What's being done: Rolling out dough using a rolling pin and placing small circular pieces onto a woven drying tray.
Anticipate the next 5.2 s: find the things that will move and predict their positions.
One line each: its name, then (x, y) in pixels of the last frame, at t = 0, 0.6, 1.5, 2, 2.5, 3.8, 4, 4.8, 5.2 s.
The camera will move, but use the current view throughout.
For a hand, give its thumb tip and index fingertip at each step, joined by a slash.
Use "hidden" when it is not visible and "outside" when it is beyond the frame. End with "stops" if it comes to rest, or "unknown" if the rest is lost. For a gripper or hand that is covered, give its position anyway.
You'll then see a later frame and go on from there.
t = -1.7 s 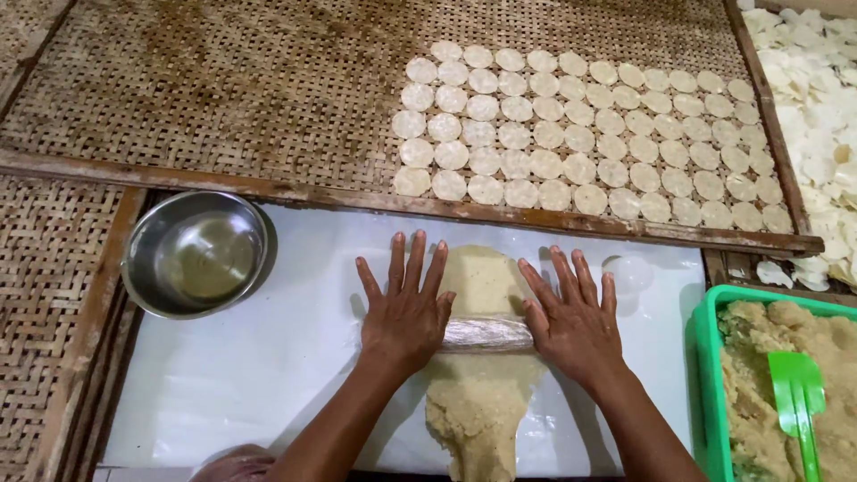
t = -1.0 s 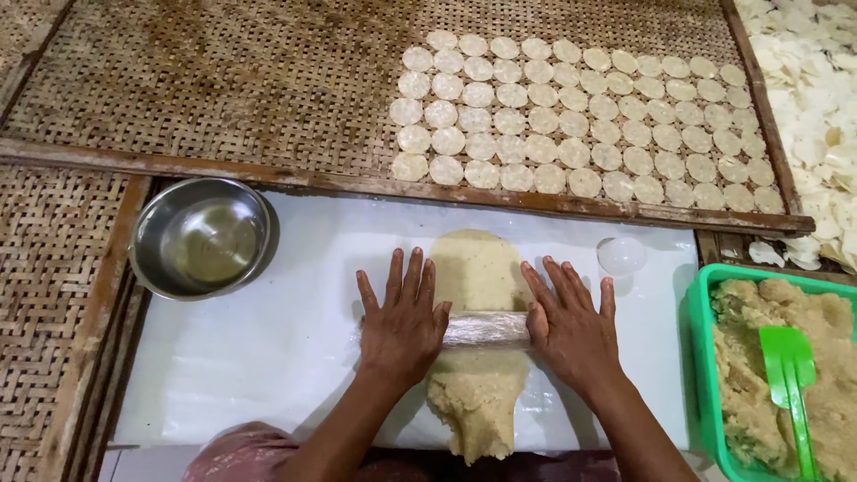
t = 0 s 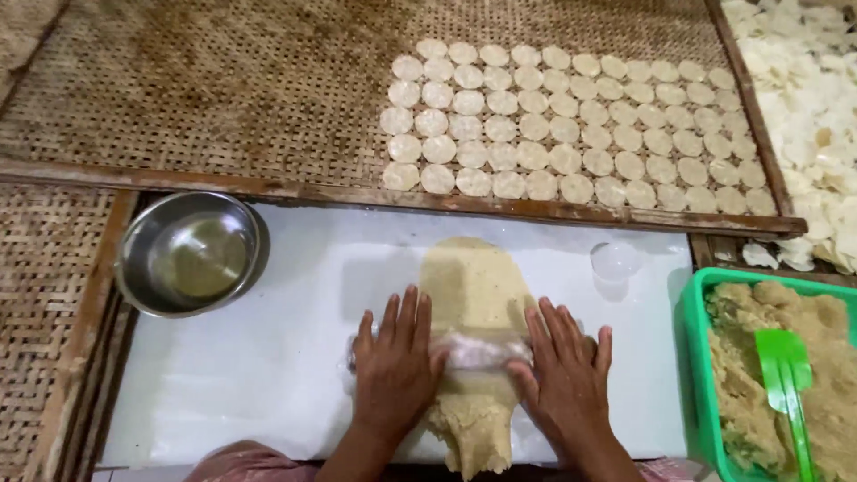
plastic-wrapped rolling pin: (471, 352) (463, 279) (469, 330) (470, 352) (471, 284) (474, 310) (480, 260) (476, 291) (470, 304)
left hand: (445, 350)/(425, 297) (434, 211)/(423, 165) (443, 305)/(424, 259) (409, 365)/(427, 339) (454, 279)/(436, 221) (429, 326)/(430, 295) (440, 281)/(436, 242) (461, 256)/(456, 208) (467, 296)/(441, 255)
right hand: (512, 366)/(530, 312) (500, 229)/(512, 185) (518, 318)/(516, 273) (530, 369)/(515, 325) (506, 279)/(520, 232) (538, 330)/(518, 288) (535, 288)/(526, 243) (519, 235)/(524, 197) (518, 274)/(515, 244)

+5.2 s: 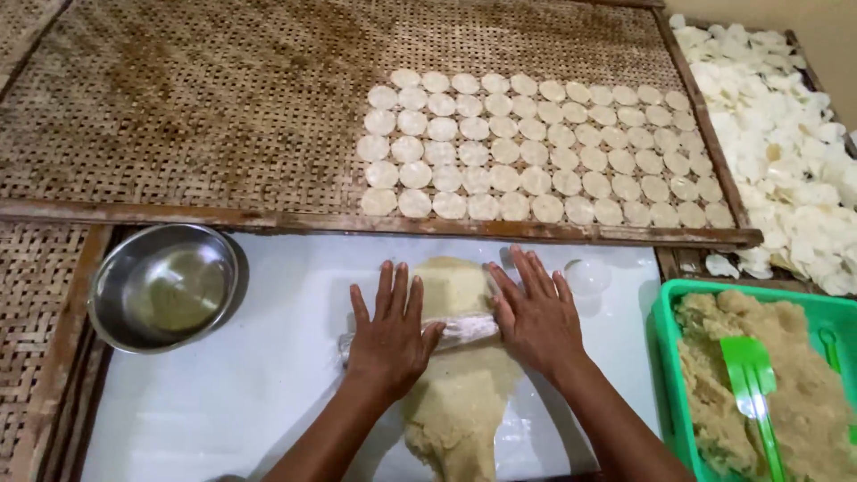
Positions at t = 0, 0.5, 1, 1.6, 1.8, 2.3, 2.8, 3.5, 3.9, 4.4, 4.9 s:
plastic-wrapped rolling pin: (450, 332) (451, 359) (453, 376) (455, 392) (444, 386) (425, 280) (420, 269) (428, 293) (428, 274) (426, 314) (435, 360)
left hand: (446, 325)/(418, 284) (434, 373)/(419, 324) (428, 395)/(423, 349) (440, 407)/(440, 364) (436, 415)/(433, 359) (414, 308)/(407, 263) (406, 289)/(406, 259) (407, 284)/(402, 280) (417, 234)/(405, 188) (429, 319)/(403, 275) (424, 420)/(416, 365)
right hand: (496, 300)/(491, 269) (506, 350)/(509, 310) (507, 380)/(515, 336) (534, 408)/(518, 377) (513, 379)/(493, 358) (479, 301)/(471, 261) (459, 294)/(464, 249) (475, 324)/(474, 285) (476, 237)/(477, 200) (501, 310)/(501, 268) (505, 405)/(521, 352)

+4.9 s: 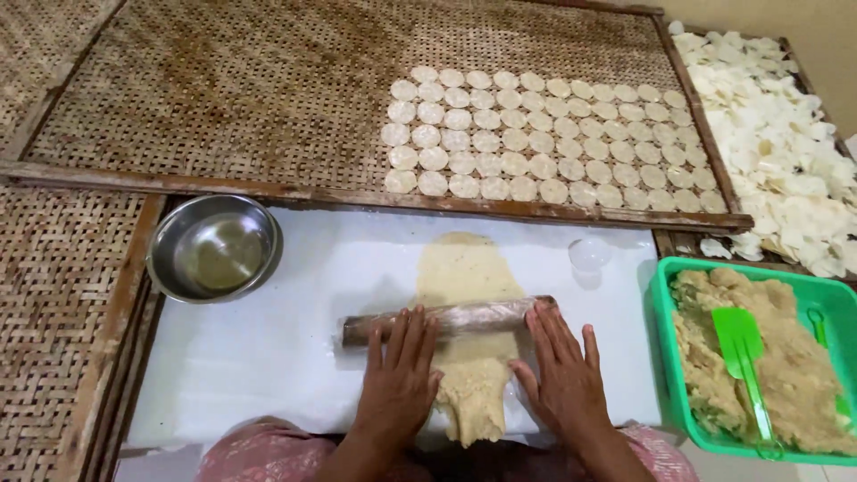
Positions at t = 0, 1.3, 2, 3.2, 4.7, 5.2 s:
plastic-wrapped rolling pin: (451, 320) (452, 323) (450, 343) (457, 305) (465, 249) (465, 287)
left hand: (440, 374)/(435, 321) (440, 359)/(431, 307) (424, 353)/(443, 319) (453, 289)/(432, 260) (437, 223)/(439, 182) (441, 280)/(428, 249)
right hand: (515, 364)/(531, 313) (503, 364)/(516, 313) (512, 370)/(502, 322) (498, 295)/(502, 256) (504, 227)/(498, 193) (516, 280)/(513, 244)

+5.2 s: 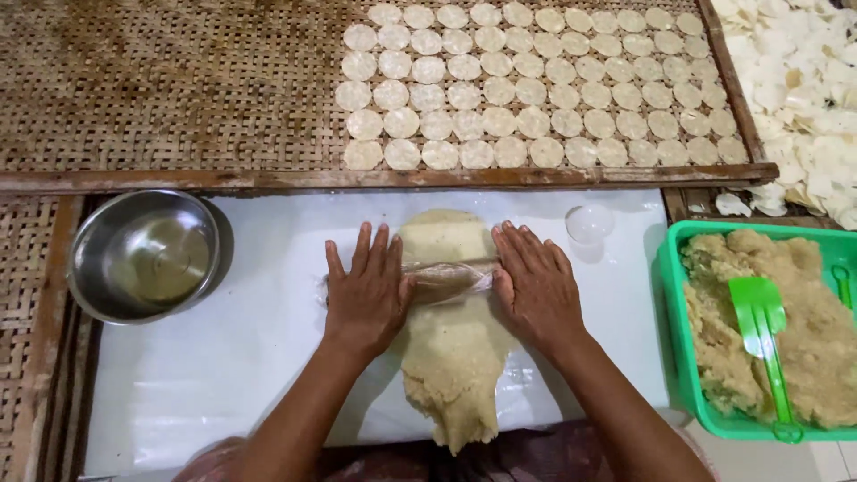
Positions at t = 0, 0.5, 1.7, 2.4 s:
plastic-wrapped rolling pin: (441, 283) (443, 307) (428, 246) (237, 320)
left hand: (413, 277)/(397, 240) (399, 343)/(405, 298) (408, 273)/(411, 226) (244, 360)/(211, 311)
right hand: (498, 272)/(494, 231) (492, 340)/(504, 288) (539, 241)/(530, 206) (571, 255)/(571, 218)

